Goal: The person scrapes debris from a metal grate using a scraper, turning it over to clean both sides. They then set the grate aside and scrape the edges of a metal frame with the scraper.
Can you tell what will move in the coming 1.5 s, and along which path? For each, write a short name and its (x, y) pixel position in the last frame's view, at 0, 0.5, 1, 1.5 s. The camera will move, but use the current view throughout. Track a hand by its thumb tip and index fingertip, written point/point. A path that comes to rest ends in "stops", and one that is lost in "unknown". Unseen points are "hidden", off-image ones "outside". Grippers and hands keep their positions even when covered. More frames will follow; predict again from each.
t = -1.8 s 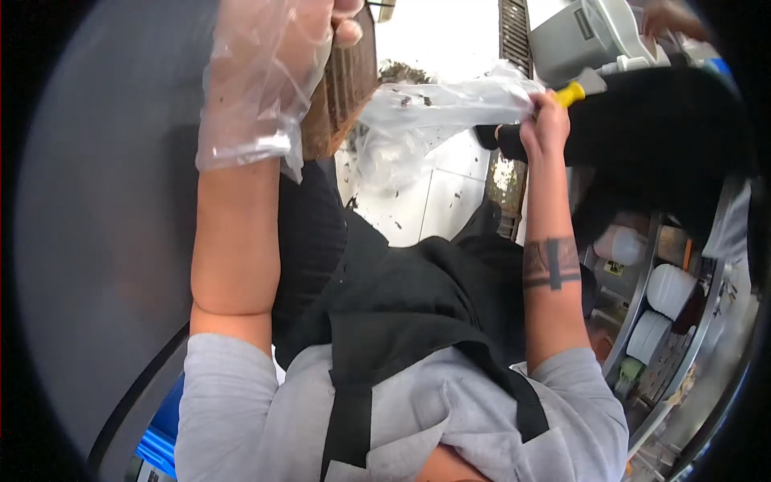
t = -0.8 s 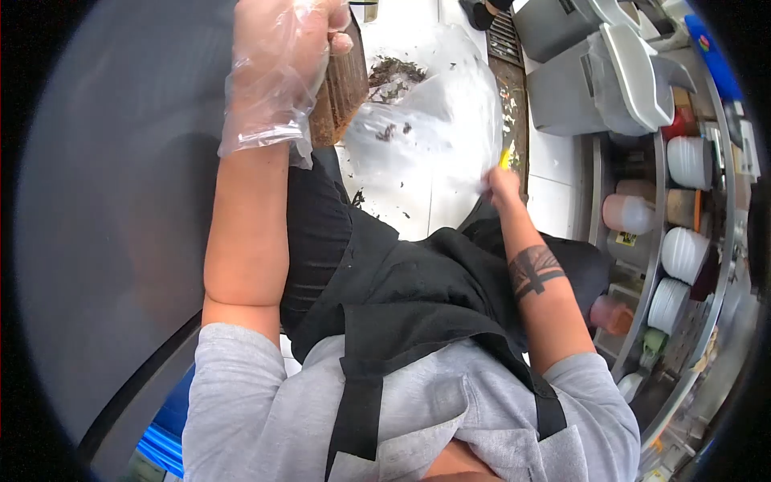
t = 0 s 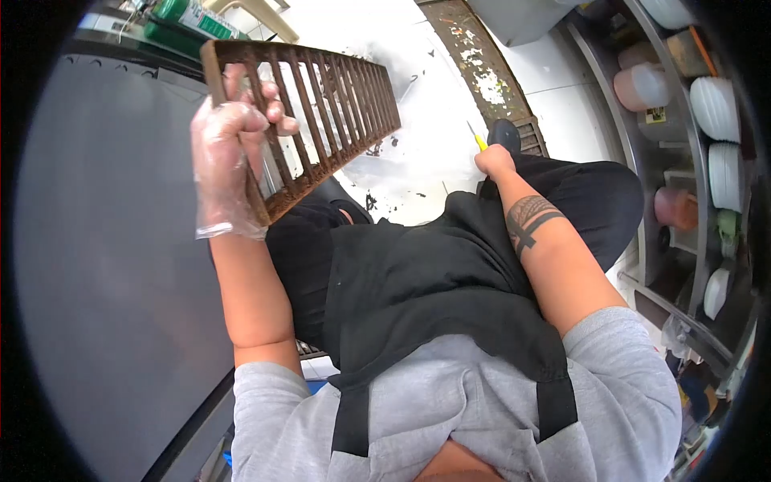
rusty metal grate: (323, 114) (362, 89) (437, 54) (471, 81)
yellow-handled scraper: (481, 142) (472, 28) (500, 34) (572, 58)
clear plastic bag with debris: (416, 127) (430, 113) stops
left hand: (255, 119)/(261, 68) (347, 23)/(343, 37) (414, 19)/(410, 18) (401, 104)/(397, 108)
right hand: (483, 157)/(487, 158) (462, 46)/(479, 56) (509, 35)/(510, 53) (579, 57)/(570, 66)

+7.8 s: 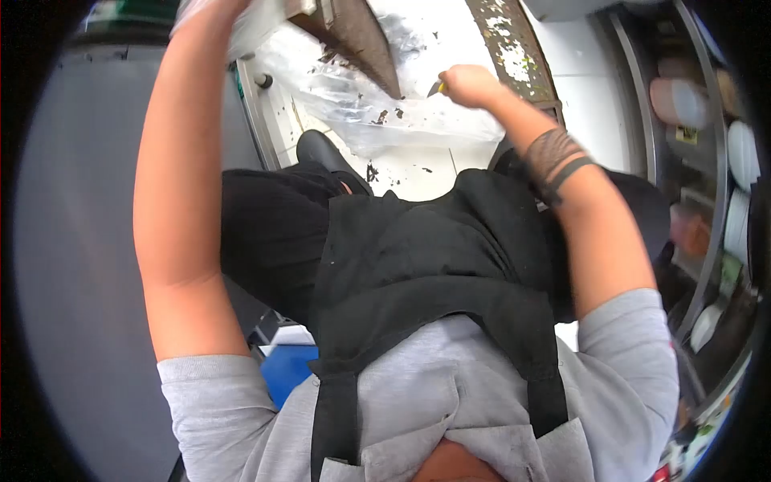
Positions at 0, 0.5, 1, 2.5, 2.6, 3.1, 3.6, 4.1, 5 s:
rusty metal grate: (349, 30) (380, 62) (456, 112) (512, 97) (508, 98) (608, 87) (585, 73) outside outside
yellow-handled scraper: (442, 87) (570, 14) (552, 53) (633, 74) (634, 76) hidden (698, 276) (604, 161) outside
left hand: outside outside (521, 60)/outside (439, 16)/(439, 33) (445, 17)/(443, 30) outside unknown
right hand: (459, 83)/(459, 79) (594, 44)/(587, 47) (579, 61)/(561, 77) (657, 78)/(630, 71) (659, 80)/(631, 72) unknown

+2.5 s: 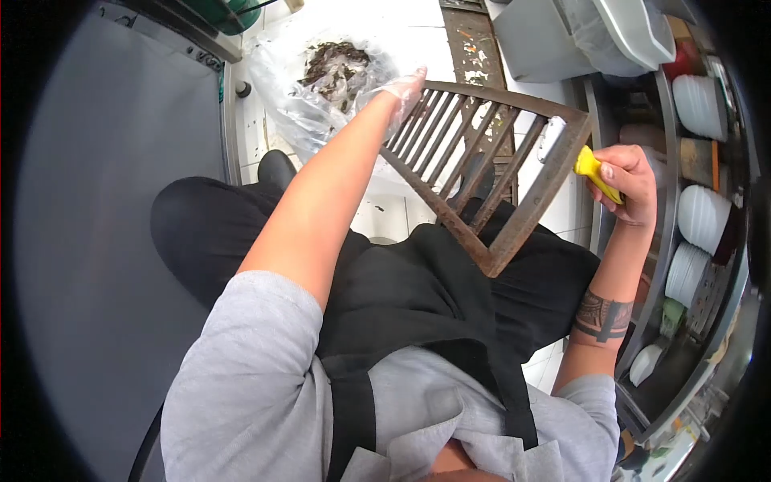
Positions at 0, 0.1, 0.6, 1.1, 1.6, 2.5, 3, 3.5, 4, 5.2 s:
rusty metal grate: (472, 154) (469, 154) (562, 171) (542, 170) (428, 55) (427, 49) (388, 80) (359, 72) (398, 53) (378, 64)
yellow-handled scraper: (588, 163) (588, 165) (700, 266) (615, 331) (545, 231) outside (490, 60) outside (489, 221) (448, 31)
left hand: (424, 69)/(419, 82) (429, 70)/(423, 79) (504, 38)/(503, 50) outside outside (430, 123)/(418, 105) (462, 160)/(441, 100) (433, 140)/(394, 90) (432, 162)/(449, 112) (446, 167)/(459, 107)
right hand: (608, 168)/(586, 159) (610, 171)/(586, 160) (715, 267)/(698, 247) (614, 352)/(612, 321) (556, 243)/(559, 227) (558, 14)/outside (543, 75)/(517, 34) outside (541, 287)/(513, 225) (491, 116)/(508, 84)

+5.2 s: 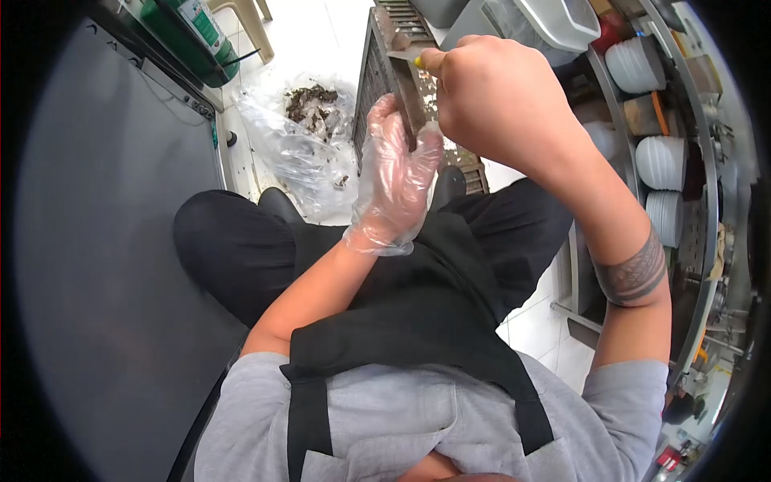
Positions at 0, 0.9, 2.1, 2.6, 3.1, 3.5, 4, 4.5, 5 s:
rusty metal grate: (385, 84) (367, 105) (397, 148) (396, 143) (394, 135) (378, 114) (366, 103) (369, 100) (356, 106)
yellow-handled scraper: (420, 61) (397, 17) (496, 184) (438, 177) (415, 175) (402, 171) (389, 166) (411, 170) (433, 107)
clear plastic bag with debris: (313, 145) (313, 145) (313, 145) (313, 145) (313, 145) (333, 173) (364, 163) stops
left hand: (435, 132)/(432, 106) (443, 153)/(416, 116) (398, 77)/(400, 69) unknown
right hand: (453, 105)/(459, 86) (422, 36)/(408, 24) (516, 197)/(511, 175) unknown

